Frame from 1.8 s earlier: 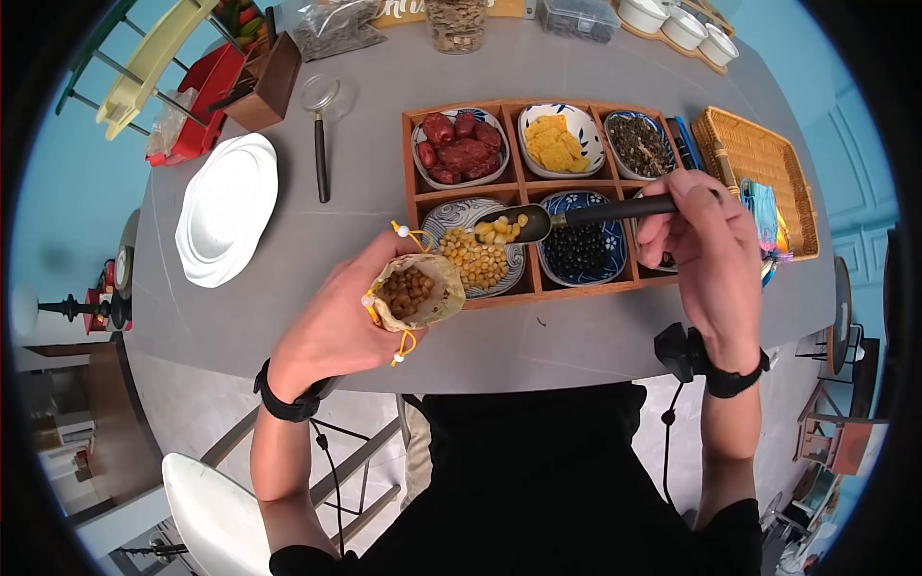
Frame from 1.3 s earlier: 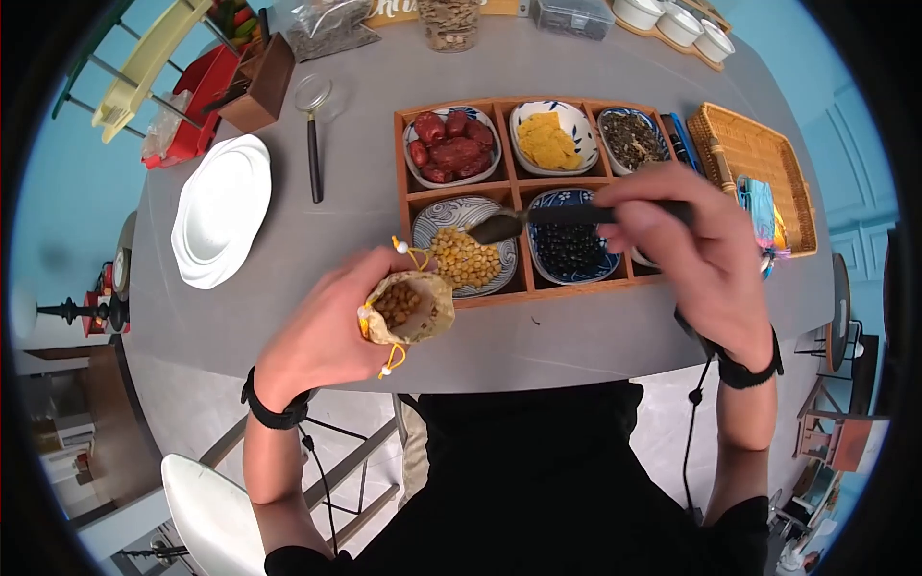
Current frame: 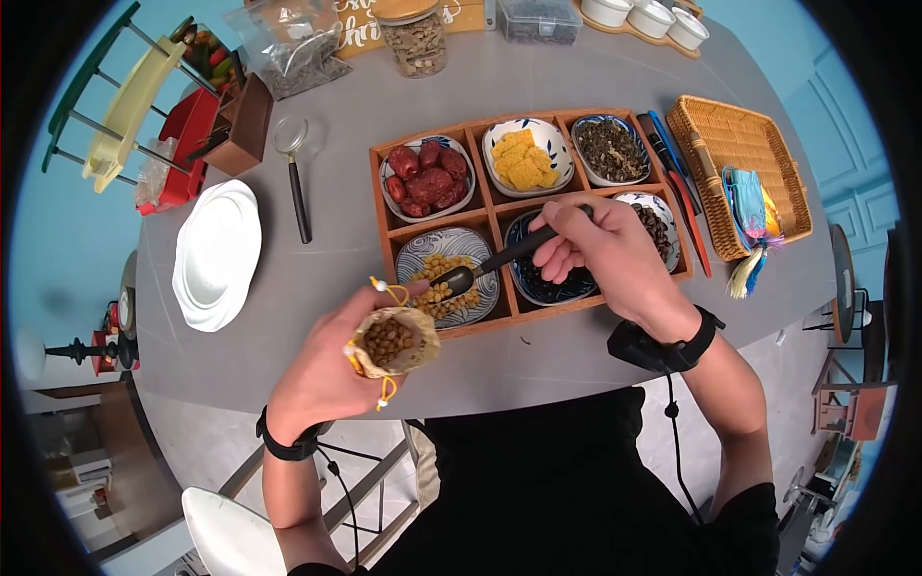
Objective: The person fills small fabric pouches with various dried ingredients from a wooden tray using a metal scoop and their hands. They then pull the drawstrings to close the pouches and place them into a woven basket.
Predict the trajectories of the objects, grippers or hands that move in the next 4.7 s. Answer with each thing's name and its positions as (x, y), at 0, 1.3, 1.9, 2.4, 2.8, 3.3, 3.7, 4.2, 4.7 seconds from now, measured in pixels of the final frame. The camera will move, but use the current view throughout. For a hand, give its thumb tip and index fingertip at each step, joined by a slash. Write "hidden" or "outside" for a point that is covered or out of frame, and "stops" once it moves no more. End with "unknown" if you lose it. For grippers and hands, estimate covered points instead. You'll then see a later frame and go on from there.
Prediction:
beige drawstring pouch: (395, 343) (266, 263) (381, 189) (435, 188) (535, 215) (654, 239) (639, 237) (637, 216) (674, 235)
metal scoop with black handle: (497, 261) (546, 261) (530, 266) stops
left hand: (401, 368)/(401, 313) (306, 288)/(290, 229) (439, 219)/(434, 159) (524, 211)/(506, 153) (563, 220)/(562, 176) (630, 260)/(605, 174) (602, 259)/(584, 239) (549, 216)/(558, 180) (770, 137)/(729, 163)
right hand: (554, 208)/(534, 231) (614, 270)/(595, 243) (670, 505)/(675, 490) (679, 549)/(680, 518) (733, 361)/(734, 303) (707, 255)/(711, 239) (707, 239)/(698, 211) (761, 181)/(731, 158) (772, 180)/(751, 93)

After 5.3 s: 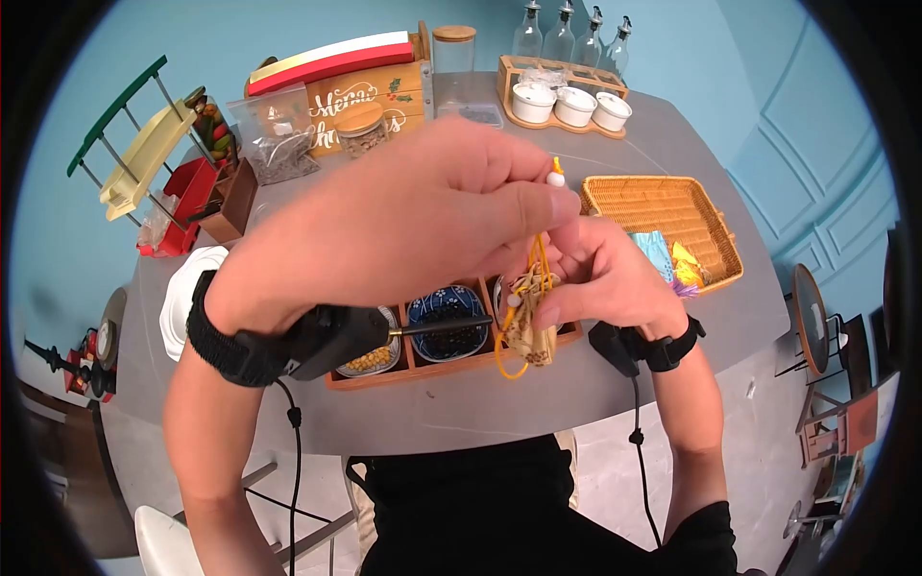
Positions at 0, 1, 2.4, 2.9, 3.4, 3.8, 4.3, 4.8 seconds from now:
beige drawstring pouch: (530, 320) (614, 144) (602, 198) stops
light blue drawstring pouch: (653, 255) (653, 255) (677, 272) (563, 399) (505, 425) (478, 448) (459, 417) (420, 420)
left hand: (567, 206)/(551, 253) (357, 333)/(366, 310) (391, 404)/(389, 402) (545, 477)/(545, 333) (499, 476)/(474, 377) (470, 499)/(456, 419) (472, 458)/(465, 405) (430, 440)/(416, 391)
right hand: (530, 321)/(499, 271) (595, 110)/(601, 127) (690, 260)/(692, 253) (589, 421)/(583, 413) (533, 440)/(527, 436) (509, 456)/(508, 447) (514, 424)/(498, 387) (596, 393)/(589, 380)

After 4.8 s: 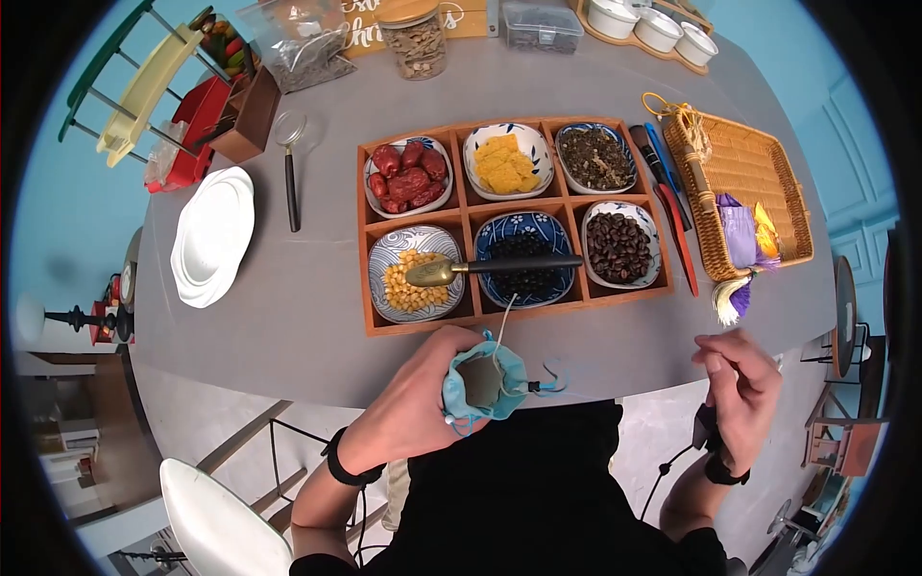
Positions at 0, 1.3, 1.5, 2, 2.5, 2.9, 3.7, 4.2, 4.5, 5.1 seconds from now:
metal scoop with black handle: (491, 265) (611, 230) (595, 230) (584, 257) (602, 238) (671, 240) (581, 225) (582, 256) (608, 230) (649, 235)
light blue drawstring pouch: (484, 383) (515, 375) (523, 365) (530, 358) (488, 345) (496, 311) (519, 359) (517, 346) (496, 330) (502, 306)
left hand: (495, 409)/(484, 348) (484, 406)/(506, 343) (496, 397)/(506, 337) (501, 398)/(504, 335) (492, 390)/(495, 311) (514, 360)/(488, 300) (493, 387)/(509, 324) (497, 381)/(506, 311) (494, 369)/(491, 293) (517, 345)/(499, 291)
right hand: (691, 376)/(687, 359) (667, 256)/(664, 230) (632, 251)/(625, 225) (624, 233)/(615, 239) (664, 208)/(646, 220) (753, 204)/(726, 212) (625, 218)/(606, 210) (626, 221)/(611, 235) (672, 195)/(650, 212) (737, 228)/(711, 224)

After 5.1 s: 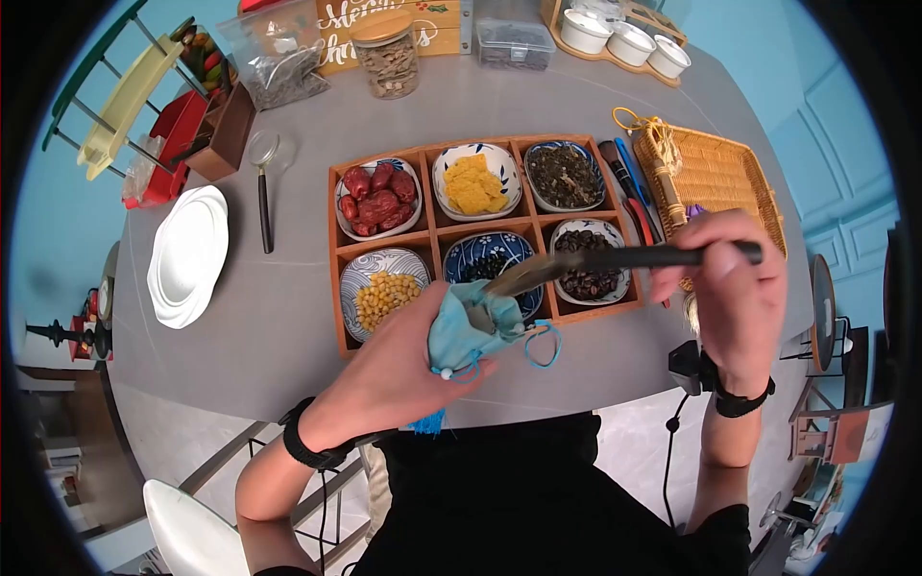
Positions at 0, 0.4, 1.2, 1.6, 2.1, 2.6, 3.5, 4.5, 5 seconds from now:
metal scoop with black handle: (612, 258) (567, 254) (572, 252) (623, 253) (573, 233) (548, 276) (598, 289) (556, 273) (575, 255)
light blue drawstring pouch: (471, 327) (490, 370) (466, 354) (470, 321) (483, 370) (490, 366) (478, 327) (492, 367) (471, 373)
left hand: (487, 365)/(468, 312) (469, 403)/(478, 340) (469, 392)/(464, 318) (488, 361)/(464, 306) (469, 394)/(481, 324) (471, 401)/(477, 336) (491, 367)/(467, 295) (467, 398)/(476, 335) (453, 410)/(468, 341)
right hand: (702, 247)/(675, 244) (597, 264)/(590, 243) (631, 216)/(610, 232) (713, 212)/(683, 220) (625, 231)/(606, 222) (590, 246)/(575, 255) (680, 269)/(653, 274) (593, 243)/(580, 255) (636, 220)/(616, 234)

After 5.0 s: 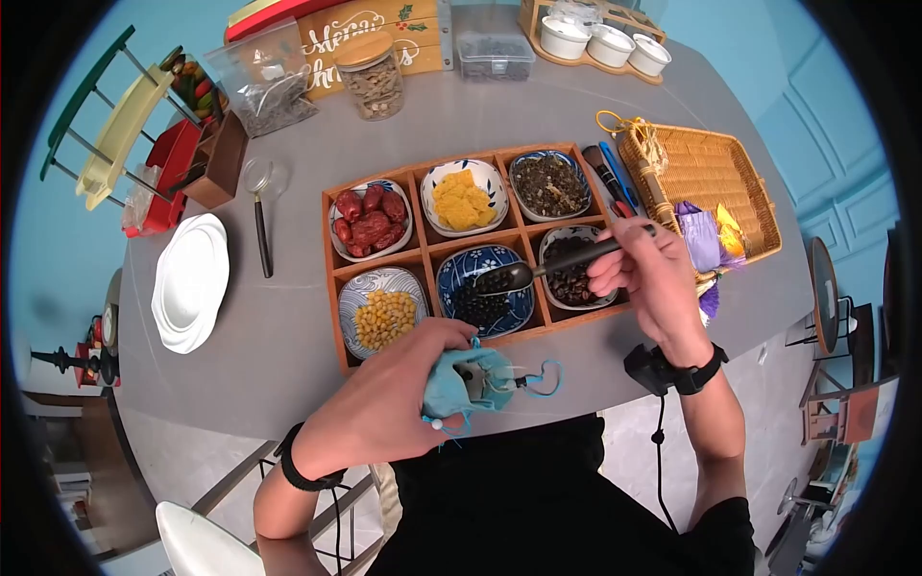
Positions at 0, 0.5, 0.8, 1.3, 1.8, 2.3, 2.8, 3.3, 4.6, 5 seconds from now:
metal scoop with black handle: (559, 264) (586, 291) (570, 270) (546, 284) stops
light blue drawstring pouch: (467, 383) (467, 337) (369, 316) (341, 245) (426, 235) (486, 247) (528, 248) (496, 255) (483, 332) (504, 342)
left hand: (452, 420)/(462, 352) (487, 377)/(473, 316) (419, 372)/(409, 287) (379, 296)/(386, 190) (447, 260)/(461, 205) (477, 241)/(497, 222) (507, 215)/(515, 203) (446, 193)/(489, 206) (336, 220)/(383, 259) (416, 204)/(463, 256)
right hand: (619, 224)/(600, 239) (676, 260)/(642, 262) (627, 264)/(609, 253) (615, 287)/(613, 265) (705, 411)/(700, 391) (674, 306)/(647, 282) (586, 306)/(547, 247) (593, 258)/(591, 272) (605, 378)/(629, 375) (620, 356)/(642, 349)

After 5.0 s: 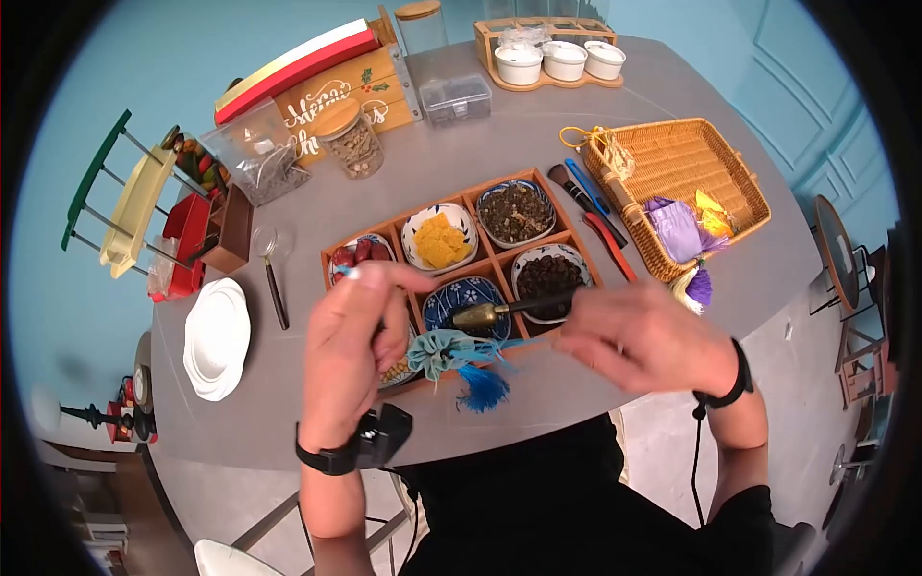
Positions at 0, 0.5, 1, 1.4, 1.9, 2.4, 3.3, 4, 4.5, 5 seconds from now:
light blue drawstring pouch: (447, 353) (491, 304) (516, 315) (531, 326) (554, 310) (710, 152) (644, 154) stops
lavender drawstring pouch: (674, 230) (674, 230) (674, 230) (674, 230) (674, 230) (674, 230) (674, 230) (677, 233) (680, 294) (545, 404)
left hand: (362, 258)/(406, 290) (437, 215)/(470, 267) (483, 236)/(513, 284) (478, 239)/(519, 286) (497, 215)/(532, 257) (369, 325)/(386, 295) (382, 378)/(386, 361) (410, 383)/(417, 358) (548, 437)/(561, 345) (558, 451)/(563, 373)
right hand: (564, 354)/(588, 346) (530, 316)/(532, 242) (528, 370)/(543, 287) (512, 361)/(515, 295) (531, 305)/(529, 278) (704, 93)/(704, 104) (636, 140)/(644, 121) (692, 213)/(688, 207) (724, 290)/(727, 285) (599, 411)/(596, 402)

